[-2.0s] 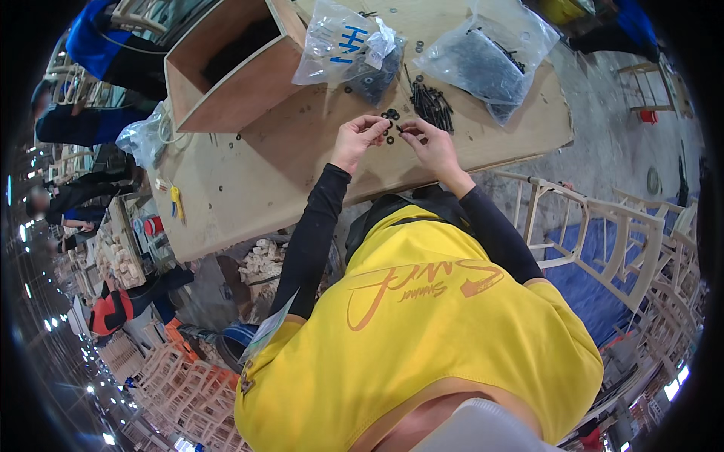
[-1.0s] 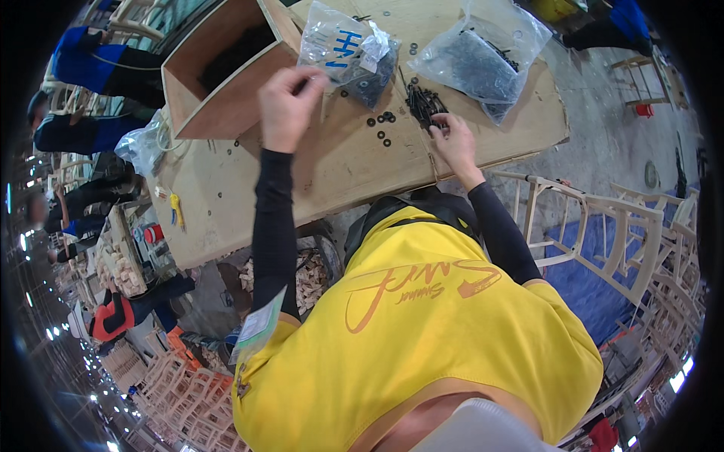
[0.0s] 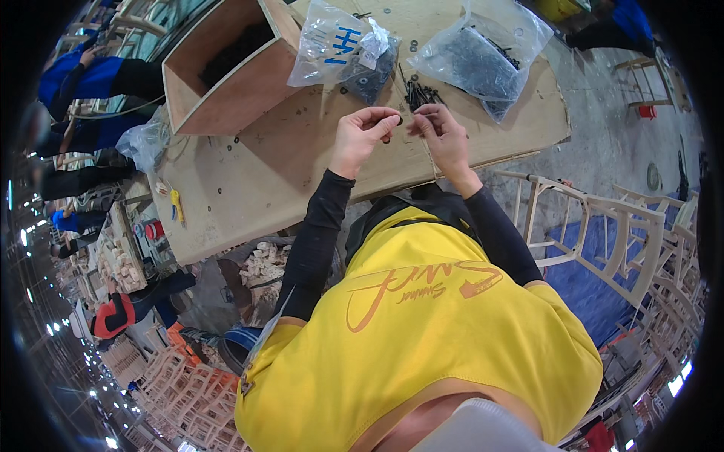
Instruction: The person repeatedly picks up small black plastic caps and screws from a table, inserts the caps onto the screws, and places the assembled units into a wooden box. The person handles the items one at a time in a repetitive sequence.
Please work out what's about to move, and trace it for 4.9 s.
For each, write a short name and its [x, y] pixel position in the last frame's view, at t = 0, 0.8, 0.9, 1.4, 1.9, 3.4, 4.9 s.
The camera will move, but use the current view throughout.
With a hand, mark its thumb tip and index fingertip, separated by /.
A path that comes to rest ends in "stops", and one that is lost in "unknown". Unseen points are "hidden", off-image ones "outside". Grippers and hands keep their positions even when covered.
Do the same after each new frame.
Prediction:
black washer: [399, 120] [400, 132] [400, 135] [223, 20] hidden hidden hidden
left hand: [395, 119]/[396, 114] [396, 135]/[394, 129] [396, 138]/[393, 132] [240, 40]/[233, 27] [369, 115]/[370, 107] [335, 89]/[333, 79] [350, 98]/[347, 96]
right hand: [416, 119]/[418, 112] [399, 141]/[405, 105] [397, 143]/[401, 108] [432, 128]/[440, 123] [438, 136]/[442, 126] [425, 135]/[427, 130] [420, 136]/[421, 128]

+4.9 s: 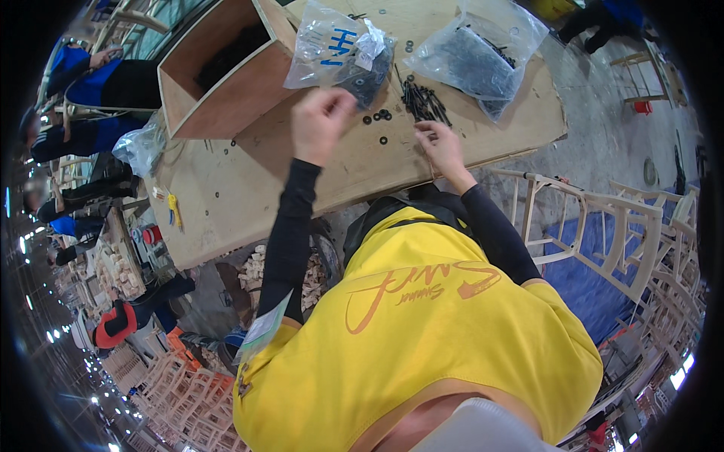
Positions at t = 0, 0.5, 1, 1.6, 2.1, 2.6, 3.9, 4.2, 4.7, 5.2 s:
black screw: hidden hidden [432, 133] [412, 132] [385, 122] hidden hidden hidden hidden hidden
black screw: hidden hidden hidden [436, 137] [436, 137] [429, 135] [400, 136] hidden hidden hidden
black washer: hidden hidden [367, 120] [367, 120] [367, 120] [367, 120] [393, 132] hidden hidden hidden
black screw: hidden hidden hidden hidden hidden hidden hidden hidden [439, 122] [406, 125]
black washer: hidden hidden hidden hidden hidden hidden hidden hidden [372, 102] [399, 121]
left hand: [347, 99]/[344, 97] [380, 135]/[380, 126] [381, 146]/[379, 141] [407, 139]/[407, 136] [378, 108]/[374, 107] [358, 107]/[358, 98] [388, 133]/[388, 129] [327, 80]/[323, 75] [365, 101]/[368, 95] [395, 120]/[397, 116]
right hand: [417, 136]/[418, 128] [434, 131]/[437, 124] [436, 136]/[437, 125] [414, 133]/[409, 131] [411, 140]/[408, 142] [432, 141]/[436, 136] [402, 141]/[403, 135] [427, 130]/[432, 121] [439, 127]/[443, 122] [408, 131]/[411, 124]

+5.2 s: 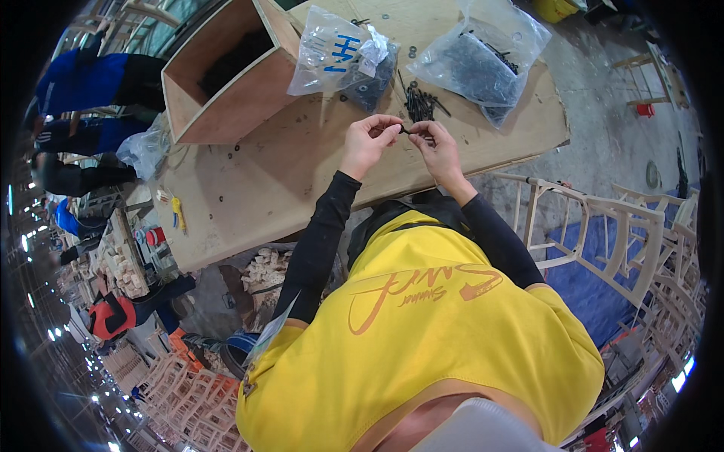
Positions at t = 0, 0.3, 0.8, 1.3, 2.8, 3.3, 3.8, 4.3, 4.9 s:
black screw: hidden hidden hidden hidden [401, 139] [336, 91] hidden hidden hidden
black screw: hidden hidden hidden hidden hidden hidden hidden [415, 133] [401, 137]
left hand: [397, 127]/[400, 123] [398, 137]/[397, 129] [275, 65]/[273, 61] [385, 125]/[384, 115] [391, 133]/[391, 127] [321, 77]/[320, 74] [234, 48]/[230, 42] [387, 125]/[390, 120] [392, 128]/[393, 123]
right hand: [411, 138]/[414, 131] [407, 144]/[409, 136] [430, 143]/[436, 134] [430, 142]/[440, 134] [406, 144]/[407, 138] [419, 133]/[428, 126] [427, 132]/[434, 129] [424, 140]/[426, 136] [409, 142]/[408, 136]

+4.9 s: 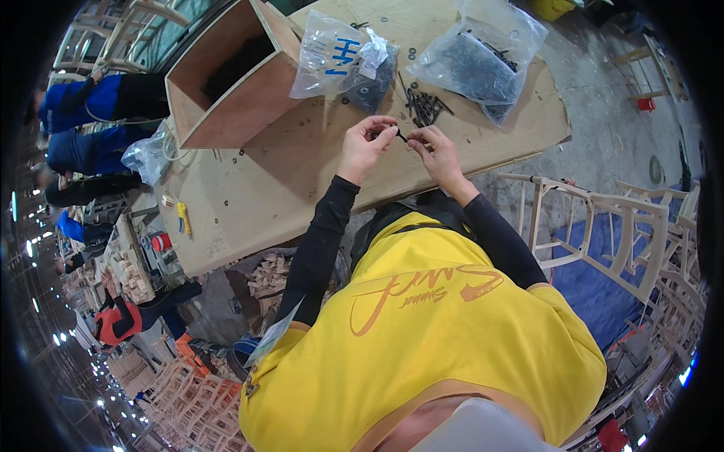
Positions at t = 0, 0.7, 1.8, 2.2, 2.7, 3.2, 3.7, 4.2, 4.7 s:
black screw: [403, 138] [318, 89] hidden hidden hidden hidden hidden hidden hidden
black washer: [398, 132] [317, 89] hidden hidden hidden hidden hidden hidden hidden
black screw: hidden hidden hidden hidden [425, 130] [409, 138] [412, 149] [407, 143] [393, 143]
black washer: [381, 131] [381, 131] [381, 131] [381, 131] [381, 131] [400, 136] hidden hidden hidden
left hand: [394, 129]/[395, 124] [307, 76]/[302, 73] [396, 122]/[398, 116] [383, 121]/[379, 116] [369, 120]/[368, 110] [394, 134]/[392, 132] [410, 148]/[410, 143] [406, 144]/[405, 136] [390, 140]/[391, 132]
right hand: [411, 143]/[410, 137] [428, 136]/[432, 128] [407, 134]/[407, 127] [405, 140]/[405, 132] [429, 135]/[432, 128] [419, 142]/[421, 136] [412, 137]/[410, 130] [412, 139]/[407, 139] [405, 144]/[395, 146]

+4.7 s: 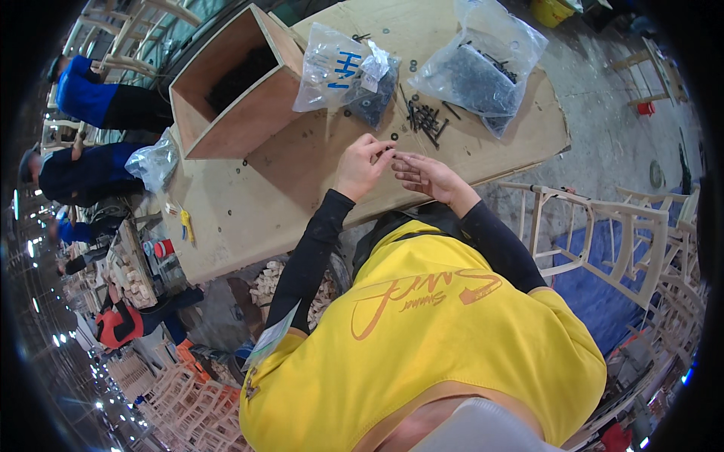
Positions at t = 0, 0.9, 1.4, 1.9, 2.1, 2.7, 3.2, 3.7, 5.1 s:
handful of black washers: hidden hidden hidden hidden hidden [350, 101] [370, 143] [376, 144] [382, 143]
left hand: [392, 153]/[392, 145] [349, 85]/[345, 84] [365, 100]/[357, 90] [372, 94]/[370, 87] [370, 97]/[370, 93] [357, 90]/[352, 88] [372, 129]/[372, 136] [368, 155]/[365, 141] [398, 155]/[398, 151]
right hand: [407, 157]/[397, 158] [444, 141]/[438, 154] [445, 143]/[439, 157] [447, 142]/[441, 158] [447, 142]/[441, 158] [443, 139]/[437, 154] [448, 140]/[441, 155] [440, 132]/[441, 123] [410, 162]/[411, 156]

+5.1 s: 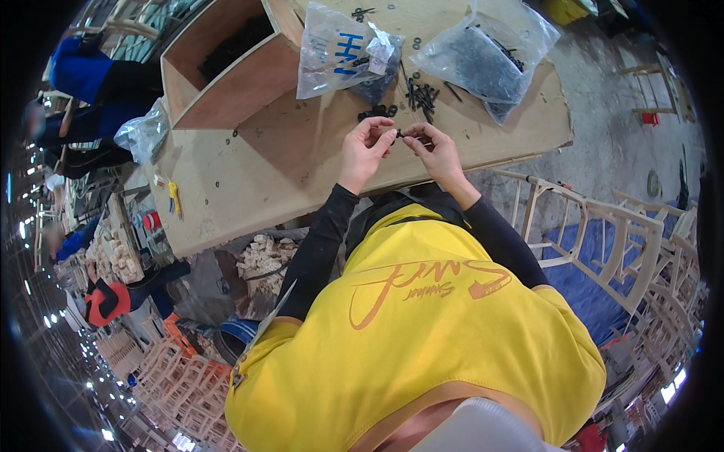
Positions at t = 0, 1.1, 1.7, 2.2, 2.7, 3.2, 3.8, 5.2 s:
black screw: hidden [411, 128] [434, 141] [419, 141] hidden hidden hidden hidden
black washer: hidden [403, 111] [432, 133] hidden hidden hidden hidden hidden
black screw: hidden hidden hidden hidden hidden [424, 110] [416, 126] hidden
left hand: [394, 132]/[395, 129] [396, 113]/[396, 112] [430, 131]/[430, 130] [410, 138]/[412, 134] [294, 31]/[287, 25] [372, 110]/[376, 104] [413, 125]/[415, 118] [403, 145]/[400, 142]
right hand: [406, 141]/[407, 135] [416, 137]/[421, 133] [437, 152]/[443, 147] [417, 149]/[417, 145] [433, 121]/[439, 114] [431, 115]/[435, 109] [414, 134]/[416, 123] [405, 152]/[404, 147]

